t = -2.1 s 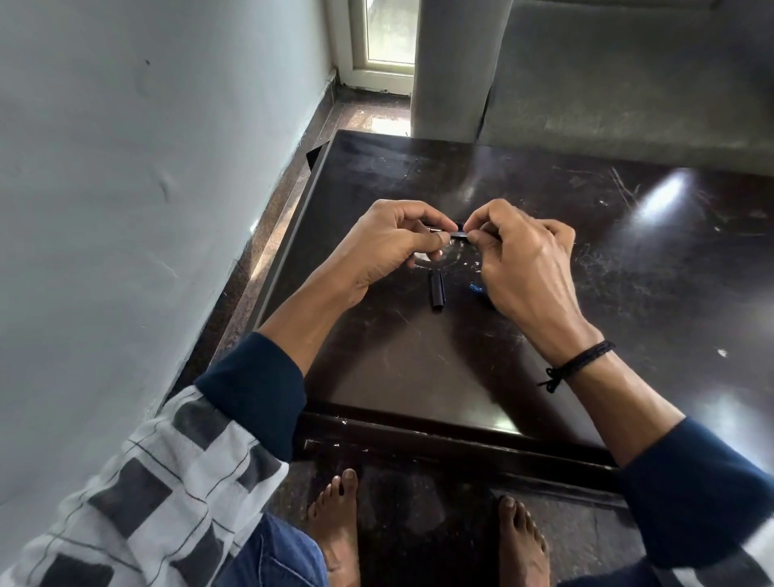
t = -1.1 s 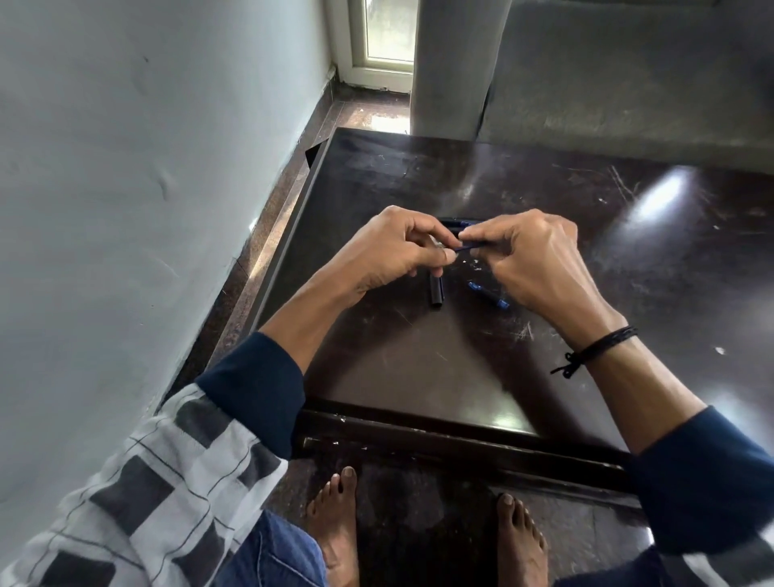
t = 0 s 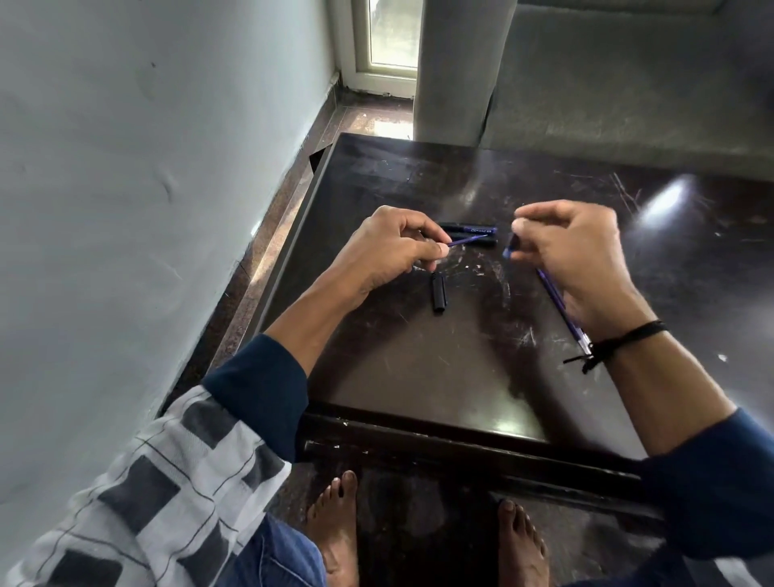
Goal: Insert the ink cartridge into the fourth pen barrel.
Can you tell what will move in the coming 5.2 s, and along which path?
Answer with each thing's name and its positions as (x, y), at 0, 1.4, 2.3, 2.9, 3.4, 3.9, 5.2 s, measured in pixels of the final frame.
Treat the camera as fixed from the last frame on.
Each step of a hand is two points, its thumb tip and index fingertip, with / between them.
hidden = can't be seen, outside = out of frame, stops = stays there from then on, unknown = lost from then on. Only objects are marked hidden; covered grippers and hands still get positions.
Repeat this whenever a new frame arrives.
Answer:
black pen barrel: (420, 252) (427, 249) (443, 248) stops
blue-tipped pen grip section: (510, 246) (489, 238) (469, 246) (464, 247) stops
right hand: (515, 229)/(515, 222) (501, 224)/(516, 222) (475, 231)/(488, 240) (468, 241)/(474, 242) (465, 230)/(471, 258) (466, 223)/(473, 250) (465, 224)/(471, 245)

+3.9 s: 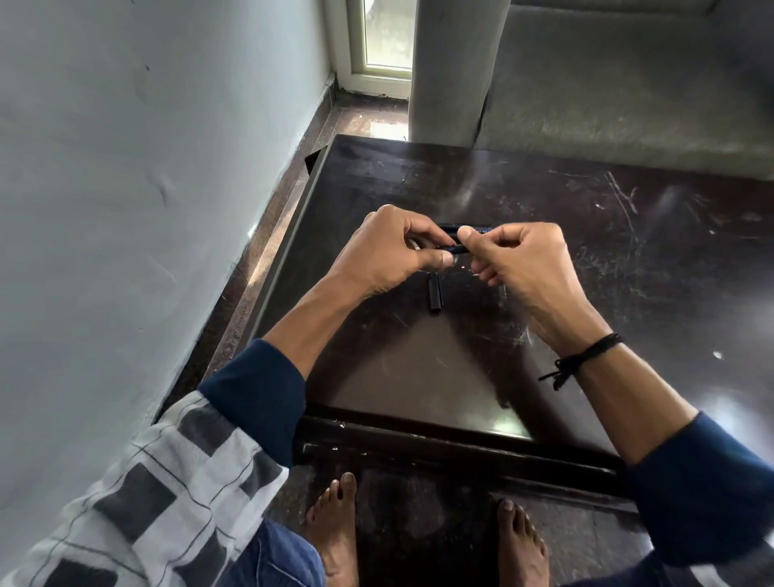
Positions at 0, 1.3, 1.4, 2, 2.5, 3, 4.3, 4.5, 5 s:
black pen barrel: (440, 249) (440, 247) (439, 247) (438, 249) (435, 246) (429, 243) (404, 214) (407, 214) (421, 222)
blue-tipped pen grip section: (460, 249) (457, 247) (454, 247) (458, 249) (457, 246) (451, 243) (435, 206) (437, 204) (449, 213)
black pen cap: (434, 293) (434, 293) (434, 293) (434, 293) (434, 293) (434, 293) (434, 293) (448, 277) (483, 235)
left hand: (449, 261)/(451, 246) (446, 260)/(450, 244) (446, 260)/(449, 245) (449, 262)/(452, 246) (448, 260)/(450, 242) (444, 258)/(446, 241) (421, 227)/(419, 211) (422, 225)/(420, 211) (432, 231)/(431, 215)
right hand: (462, 224)/(469, 251) (461, 224)/(467, 246) (459, 235)/(465, 244) (463, 231)/(468, 254) (464, 218)/(468, 256) (462, 226)/(467, 242) (461, 233)/(476, 255) (419, 289)/(429, 270) (480, 237)/(478, 231)

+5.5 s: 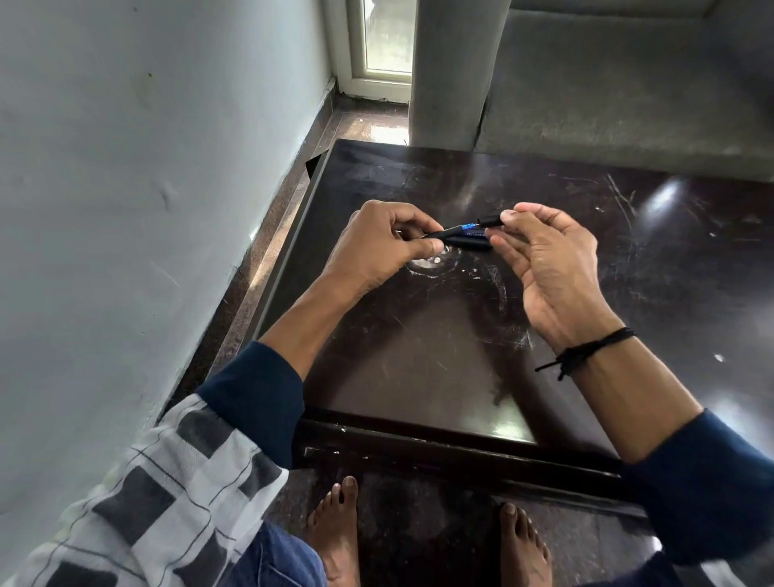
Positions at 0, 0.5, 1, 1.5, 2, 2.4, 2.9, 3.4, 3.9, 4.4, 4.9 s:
black pen cap: (491, 221) (480, 233) (465, 236) (458, 238) (476, 251) (471, 251) (482, 257) stops
bunch of blue ink cartridges: (563, 310) (563, 310) (563, 310) (563, 310) (563, 310) (563, 310) (563, 310) (529, 338) (362, 332) (350, 321) (355, 318)
left hand: (443, 246)/(443, 230) (446, 254)/(446, 239) (447, 256)/(445, 238) (438, 254)/(438, 238) (399, 249)/(406, 233) (394, 244)/(396, 241) (394, 229)/(399, 227) (392, 204)/(393, 202) (374, 186)/(376, 185) (369, 183)/(369, 182) (371, 182)/(371, 179)
right hand: (502, 214)/(517, 208) (491, 223)/(516, 215) (481, 223)/(493, 231) (475, 228)/(499, 237) (489, 249)/(497, 255) (480, 255)/(486, 259) (534, 245)/(541, 244) (517, 321)/(523, 310) (360, 313)/(358, 310) (351, 305)/(353, 305) (369, 293)/(363, 289)

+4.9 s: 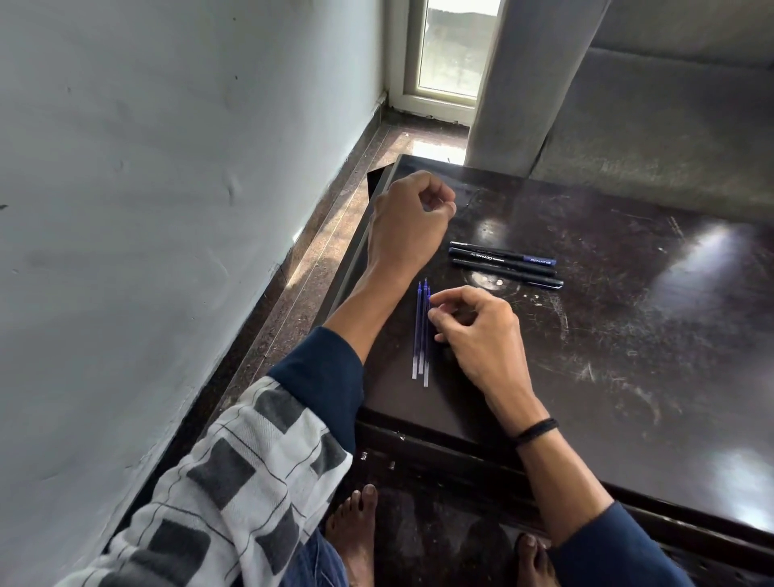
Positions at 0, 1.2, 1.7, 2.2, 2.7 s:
black pen barrel: (501, 272) (483, 265) (542, 356) (550, 351) (550, 351)
pair of capped dark pens: (502, 258) (487, 253) (558, 351) (565, 347) (565, 347)
left hand: (452, 203)/(453, 201) (454, 219)/(459, 214) (458, 227)/(464, 221) (443, 243)/(444, 241) (443, 311)/(424, 303)
right hand: (435, 309)/(432, 304) (497, 263)/(488, 244) (564, 337)/(530, 337) (574, 324)/(536, 326) (589, 308)/(573, 317)

